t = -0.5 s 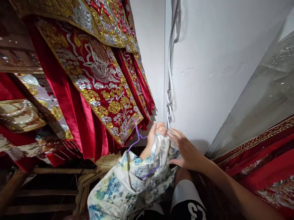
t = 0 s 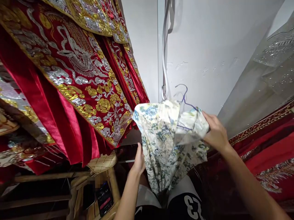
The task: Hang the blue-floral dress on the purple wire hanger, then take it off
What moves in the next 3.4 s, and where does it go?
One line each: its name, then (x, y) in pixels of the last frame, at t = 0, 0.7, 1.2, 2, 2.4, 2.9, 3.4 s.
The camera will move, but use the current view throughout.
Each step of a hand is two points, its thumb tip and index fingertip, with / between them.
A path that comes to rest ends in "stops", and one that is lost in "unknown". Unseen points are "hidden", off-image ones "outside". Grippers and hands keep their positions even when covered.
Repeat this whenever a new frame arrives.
blue-floral white dress: (168, 141) (161, 138) (161, 140) (156, 142) (165, 131) (167, 128) (164, 136)
purple wire hanger: (183, 113) (166, 114) stops
left hand: (144, 141)/(154, 141) (163, 159)/(159, 149) (164, 161)/(162, 152) (150, 164)/(143, 160) (167, 160)/(168, 164) (170, 161)/(171, 165) (176, 165)/(178, 170)
right hand: (197, 129)/(199, 111) (185, 140)/(182, 135) (169, 154)/(175, 162) (171, 158)/(174, 168) (168, 159)/(170, 167) (173, 158)/(176, 164) (178, 125)/(177, 129)

